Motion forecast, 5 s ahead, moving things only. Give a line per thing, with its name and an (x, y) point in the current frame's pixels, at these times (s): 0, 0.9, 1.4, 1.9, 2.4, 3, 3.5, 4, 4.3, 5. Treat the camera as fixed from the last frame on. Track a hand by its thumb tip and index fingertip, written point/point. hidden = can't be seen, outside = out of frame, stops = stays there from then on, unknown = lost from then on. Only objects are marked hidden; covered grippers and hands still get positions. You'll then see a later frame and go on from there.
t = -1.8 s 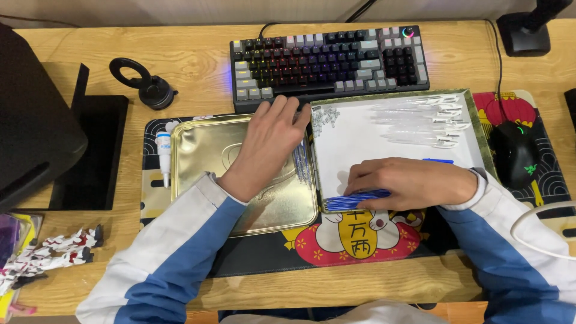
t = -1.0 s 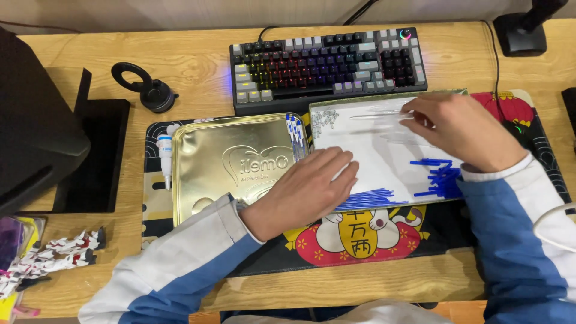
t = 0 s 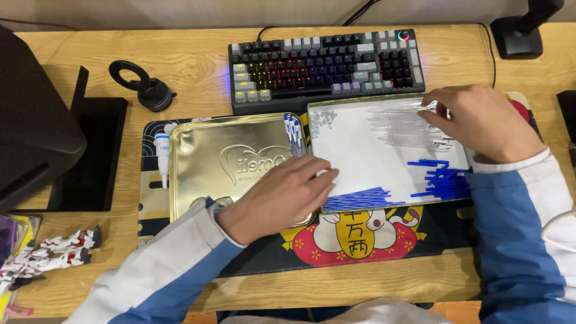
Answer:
clear pen with white clip: (292, 138) (292, 138) (285, 145) (273, 148) (274, 148) (295, 164) (296, 174) (298, 178) (304, 176) (306, 175)
blue pen plunger: hidden hidden hidden hidden hidden hidden hidden (332, 166) (410, 152) (422, 158)
left hand: (332, 191)/(336, 175) (289, 179)/(291, 156) (287, 180)/(289, 155) (269, 173)/(270, 160) (266, 165)/(275, 144) (290, 178)/(298, 157) (285, 182)/(298, 165) (286, 183)/(299, 171) (291, 183)/(301, 168) (292, 184)/(304, 167)
right hand: (423, 114)/(428, 108) (318, 167)/(323, 164) (317, 168)/(320, 166) (319, 172)/(321, 170) (311, 174)/(314, 174) (291, 210)/(297, 209) (316, 158)/(317, 160) (349, 160)/(342, 163) (429, 159)/(417, 147) (443, 178)/(442, 165)

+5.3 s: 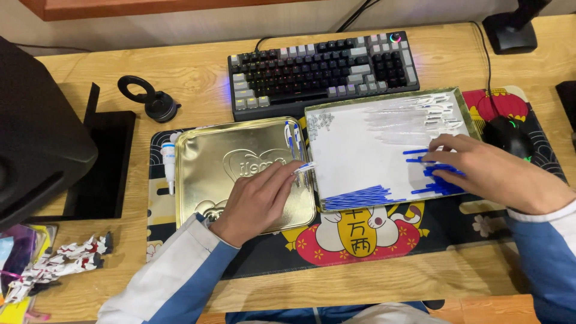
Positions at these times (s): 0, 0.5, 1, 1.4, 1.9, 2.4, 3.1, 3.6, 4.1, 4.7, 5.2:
clear pen with white clip: (301, 168) (303, 163) (332, 159) (317, 141) (297, 128) (340, 148) (423, 106) (423, 117) hidden hidden hidden
clear pen with white clip: (291, 140) (291, 140) (291, 140) (291, 140) (291, 140) (291, 140) (291, 140) (291, 140) (291, 140) (279, 146) (263, 151)
left hand: (289, 179)/(301, 163) (293, 173)/(303, 156) (314, 160)/(333, 158) (295, 147)/(315, 139) (279, 141)/(297, 125) (308, 163)/(333, 136) (367, 220)/(352, 204) (363, 217)/(347, 207) (330, 187)/(322, 189) (285, 172)/(287, 151) (273, 167)/(267, 164)
right hand: (437, 175)/(423, 159) (437, 175)/(429, 164) (346, 165)/(341, 156) (373, 149)/(374, 146) (395, 149)/(400, 157) (353, 166)/(347, 137) (438, 111)/(440, 103) (438, 122)/(442, 110) (436, 132)/(441, 110) (351, 143)/(368, 142) (320, 162)/(326, 171)

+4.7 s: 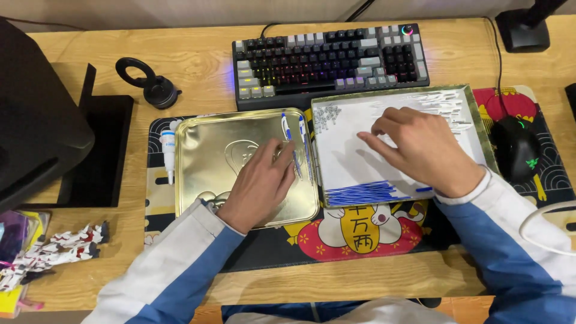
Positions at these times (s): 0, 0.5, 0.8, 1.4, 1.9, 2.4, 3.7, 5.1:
clear pen with white clip: (290, 140) (273, 143) (271, 149) (295, 153) (296, 153) (302, 156) (310, 177) (294, 153)
left hand: (291, 166)/(293, 145) (278, 160)/(272, 158) (268, 158)/(268, 143) (289, 160)/(300, 144) (285, 160)/(297, 144) (294, 180)/(301, 145) (302, 184)/(318, 168) (289, 168)/(297, 138)
right hand: (361, 139)/(378, 138) (329, 158)/(334, 167) (306, 175)/(311, 184) (299, 190)/(310, 199) (299, 195)/(310, 204) (300, 197)/(312, 203) (337, 164)/(358, 178) (299, 187)/(315, 195)

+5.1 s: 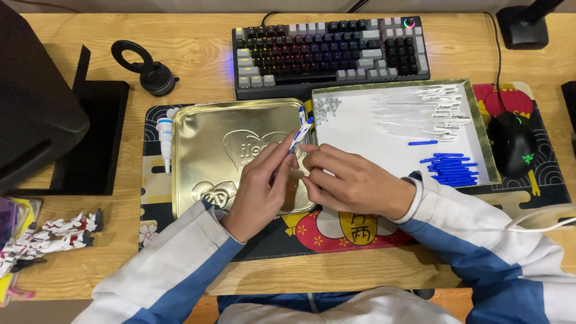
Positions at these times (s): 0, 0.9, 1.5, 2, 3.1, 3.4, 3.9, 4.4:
clear pen with white clip: (296, 142) (312, 157) (313, 155) (314, 155) (324, 163) (343, 162) (322, 127) (312, 104)
blue pen plunger: hidden hidden (385, 141) (466, 164) hidden hidden hidden hidden
thin blue ink refill: hidden hidden hidden hidden hidden hidden (352, 134) (356, 120)
left hand: (289, 159)/(299, 128) (289, 169)/(317, 147) (293, 169)/(314, 148) (296, 170)/(318, 148) (300, 174)/(325, 153) (321, 166)/(343, 164) (295, 133)/(319, 127) (293, 115)/(312, 105)
right hand: (300, 177)/(316, 186) (331, 138)/(346, 167) (400, 146)/(392, 148) (479, 175)/(463, 162) (415, 164)/(413, 150) (352, 169)/(346, 159) (371, 140)/(367, 135) (377, 134)/(374, 127)

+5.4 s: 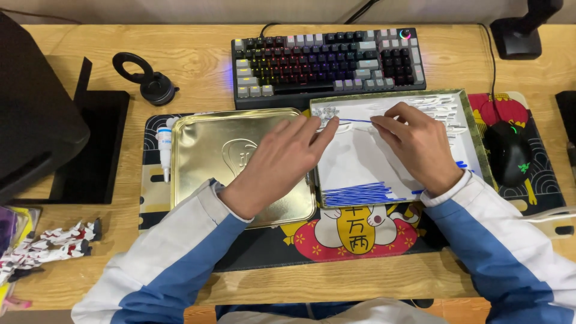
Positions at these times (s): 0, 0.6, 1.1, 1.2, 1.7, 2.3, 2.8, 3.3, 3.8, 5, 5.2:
clear pen with white clip: (340, 127) (351, 138) (352, 142) (352, 142) (354, 161) (415, 116) (425, 116) hidden hidden hidden hidden
thin blue ink refill: (358, 121) (353, 157) (356, 184) (356, 186) hidden hidden hidden hidden hidden hidden hidden
left hand: (311, 138)/(335, 121) (320, 144)/(349, 127) (317, 152)/(349, 130) (317, 152)/(349, 130) (327, 165)/(365, 135) (357, 209)/(360, 199) unknown
right hand: (380, 124)/(376, 121) (368, 158)/(363, 155) (366, 192)/(357, 183) (365, 192)/(358, 184) (354, 166)/(358, 160) (438, 120)/(443, 116) (451, 120)/(450, 115) (382, 137)/(384, 133) (319, 157)/(325, 161) (312, 171)/(333, 183) (312, 170)/(330, 182)

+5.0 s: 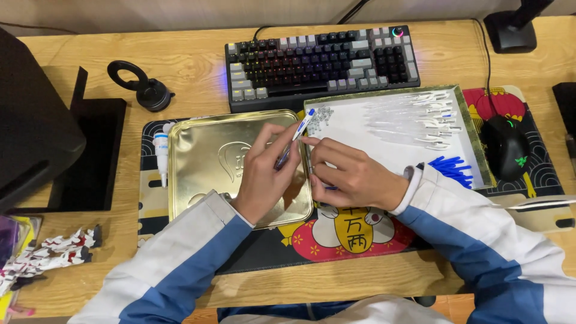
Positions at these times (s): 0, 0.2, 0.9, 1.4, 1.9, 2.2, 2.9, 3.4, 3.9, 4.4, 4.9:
clear pen with white clip: (294, 139) (295, 139) (321, 148) (328, 166) (321, 158) (321, 154) (332, 164) (317, 139) (302, 118) (297, 109) (313, 117)
blue pen plunger: hidden hidden (338, 138) (378, 142) (412, 144) (458, 159) hidden hidden hidden hidden hidden
thin blue ink refill: hidden hidden hidden hidden hidden hidden hidden (347, 140) (354, 124) (353, 155) (349, 183)
left hand: (296, 144)/(304, 123) (295, 145)/(303, 122) (310, 163)/(320, 142) (310, 174)/(328, 161) (309, 169)/(321, 152) (308, 168)/(320, 150) (323, 165)/(332, 169) (297, 143)/(318, 138) (287, 127)/(303, 120) (282, 117)/(299, 109) (296, 126)/(319, 115)
right hand: (305, 173)/(327, 185) (305, 173)/(324, 184) (337, 131)/(348, 148) (352, 162)/(372, 174) (422, 150)/(402, 143) (459, 170)/(444, 163) (351, 176)/(342, 169) (365, 148)/(360, 142) (382, 134)/(377, 130) (384, 157)/(379, 151) (367, 185)/(364, 181)

